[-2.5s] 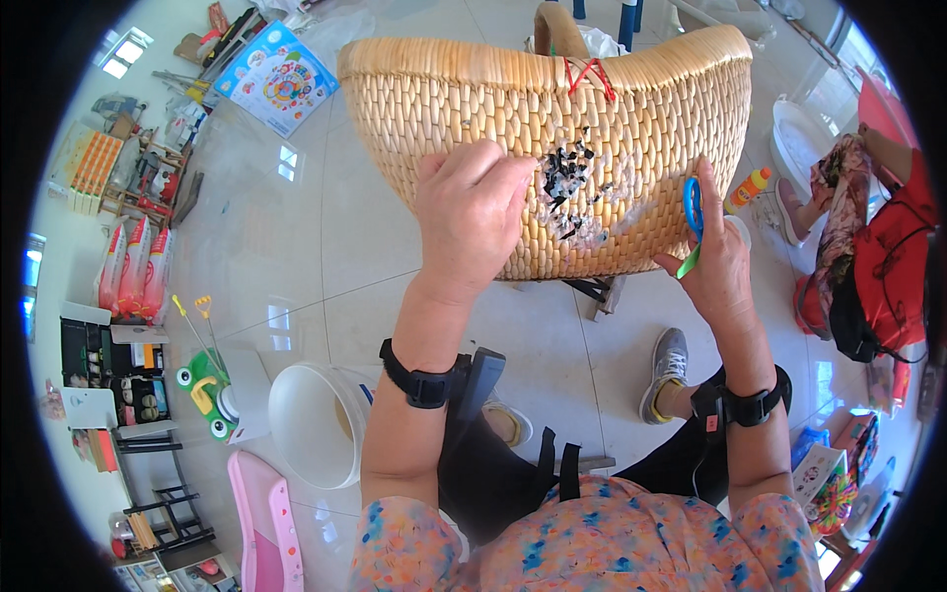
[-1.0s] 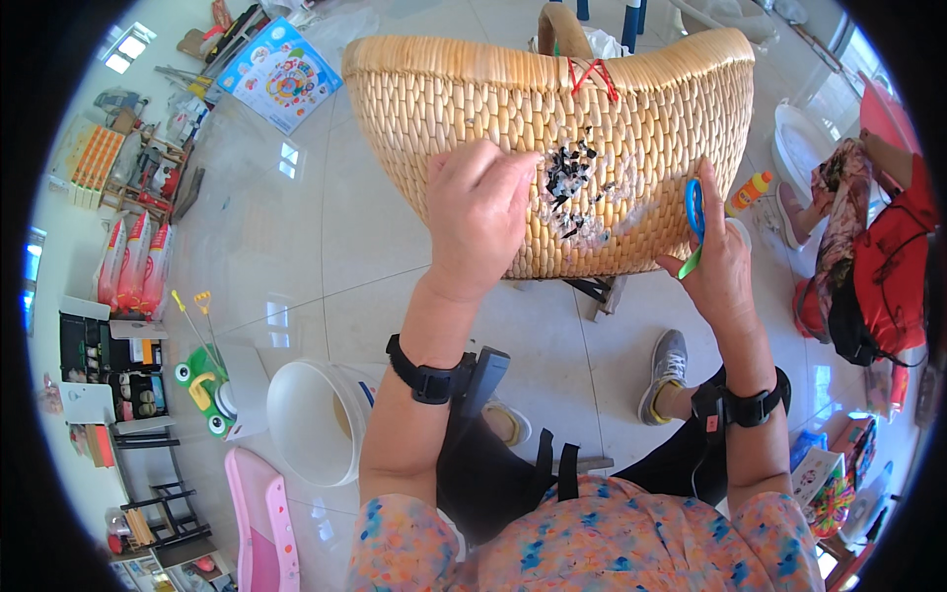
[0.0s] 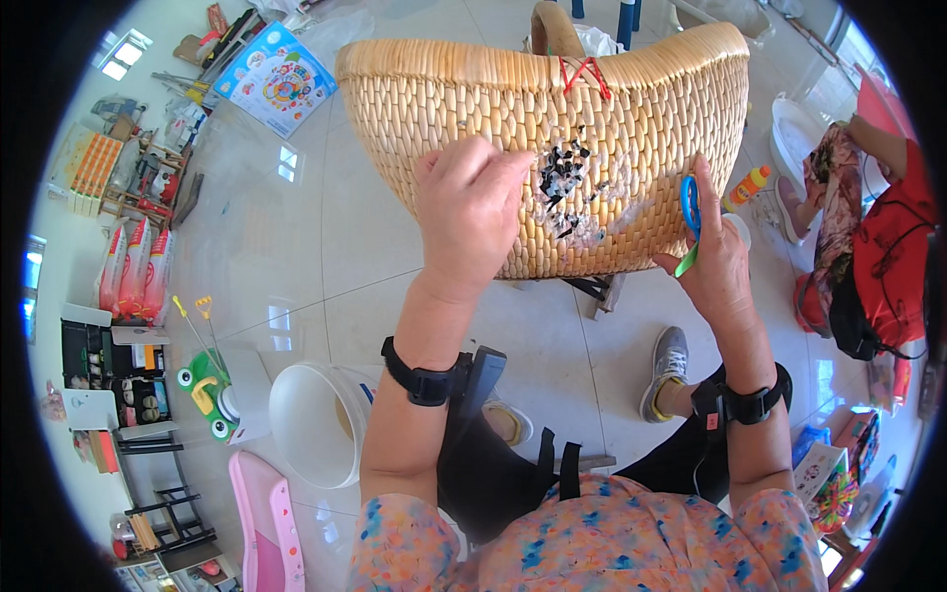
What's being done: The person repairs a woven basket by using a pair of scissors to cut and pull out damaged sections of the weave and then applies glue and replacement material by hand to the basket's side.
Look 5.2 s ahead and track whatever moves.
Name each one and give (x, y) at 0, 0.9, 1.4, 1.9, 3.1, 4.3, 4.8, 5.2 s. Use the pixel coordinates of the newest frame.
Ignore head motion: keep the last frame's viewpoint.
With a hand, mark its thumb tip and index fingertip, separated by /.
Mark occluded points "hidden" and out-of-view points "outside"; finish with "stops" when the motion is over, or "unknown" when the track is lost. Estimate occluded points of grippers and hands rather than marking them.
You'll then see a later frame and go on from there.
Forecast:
thin wooden toothpick: (540, 154) (540, 156) (536, 167) (535, 180) (526, 196) (526, 219) (490, 215) (504, 193)
left hand: (522, 174)/(530, 163) (520, 173)/(532, 165) (514, 183)/(522, 174) (511, 191)/(519, 181) (498, 208)/(513, 195) (516, 223)/(521, 217) (498, 211)/(501, 179) (489, 197)/(497, 179)

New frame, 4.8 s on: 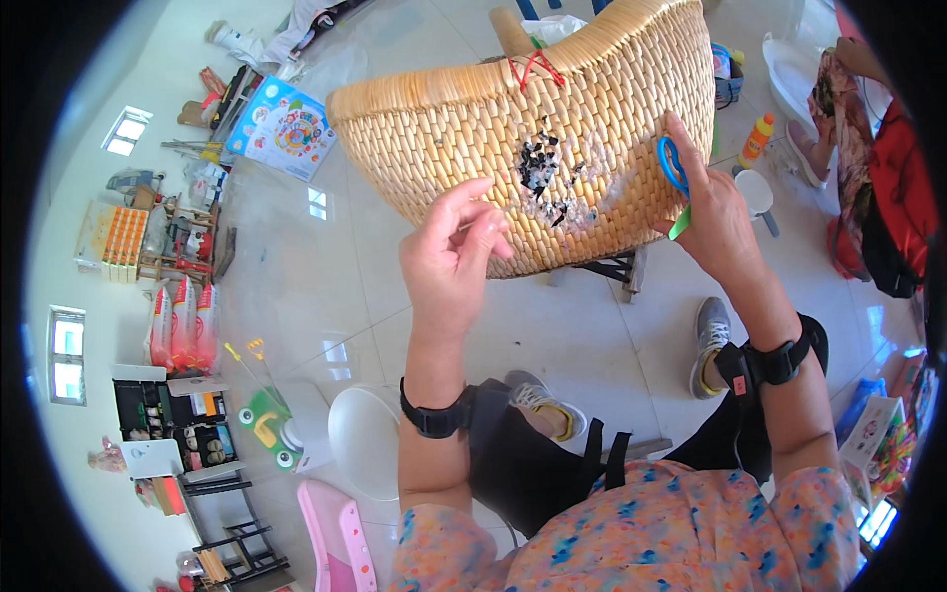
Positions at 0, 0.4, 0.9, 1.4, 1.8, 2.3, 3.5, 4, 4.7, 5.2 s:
thin wooden toothpick: (485, 222) (493, 200) (487, 201) (490, 177) (495, 168) (525, 176) (523, 157) hidden hidden hidden
left hand: (492, 217)/(489, 187) (480, 206)/(484, 188) (485, 197)/(482, 191) (483, 186)/(474, 182) (487, 190)/(485, 182) (517, 189)/(513, 177) (523, 189)/(519, 166) (524, 184)/(517, 157) (527, 188)/(522, 161) (521, 188)/(517, 167)

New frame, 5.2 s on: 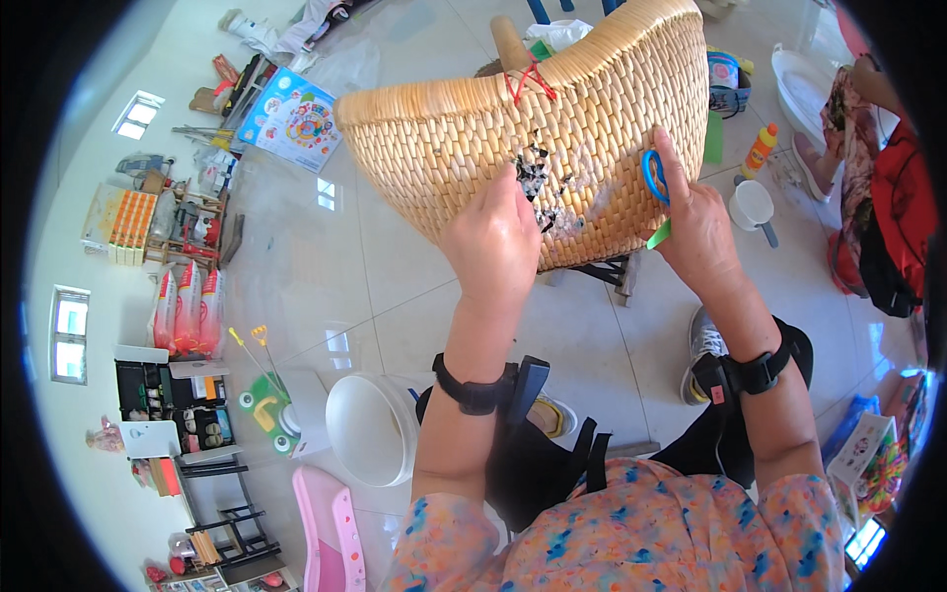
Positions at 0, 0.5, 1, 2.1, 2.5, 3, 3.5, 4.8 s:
left hand: (515, 192)/(513, 172) (515, 204)/(513, 185) (511, 211)/(506, 187) (521, 215)/(521, 199) (516, 206)/(517, 189) (520, 195)/(522, 179) (525, 199)/(526, 182) (529, 206)/(536, 186)

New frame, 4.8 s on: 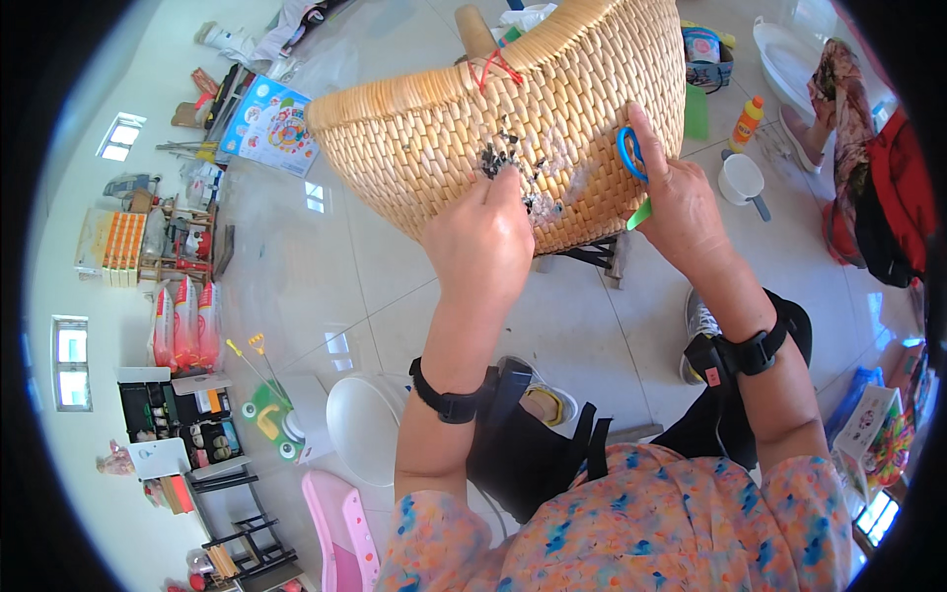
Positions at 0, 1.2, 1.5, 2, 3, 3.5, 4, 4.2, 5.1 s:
scissors with blue and green handles: (635, 175) (639, 172) (640, 172) (637, 173) (642, 173) (651, 182) stops
thin wooden toothpick: hidden hidden hidden hidden (462, 139) (516, 150) (511, 167) (511, 160) (506, 159)
left hand: (509, 193)/(514, 172) (506, 184)/(509, 165) (506, 185)/(506, 168) (513, 185)/(507, 193) (476, 154)/(457, 130) (490, 164)/(494, 152) (496, 186)/(503, 169) stops
right hand: (647, 194)/(639, 105) (649, 194)/(641, 105) (656, 198)/(641, 102) (649, 196)/(641, 106) (655, 201)/(644, 104) (647, 214)/(651, 111) stops

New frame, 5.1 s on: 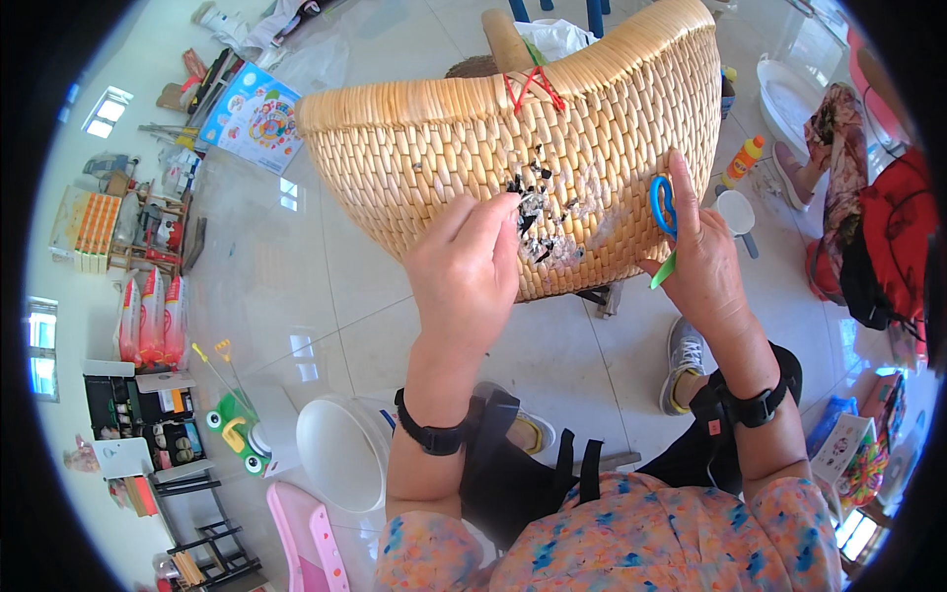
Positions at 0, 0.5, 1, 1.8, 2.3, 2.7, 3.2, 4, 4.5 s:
thin wooden toothpick: (522, 194) (533, 212) (529, 183) hidden hidden hidden hidden hidden hidden

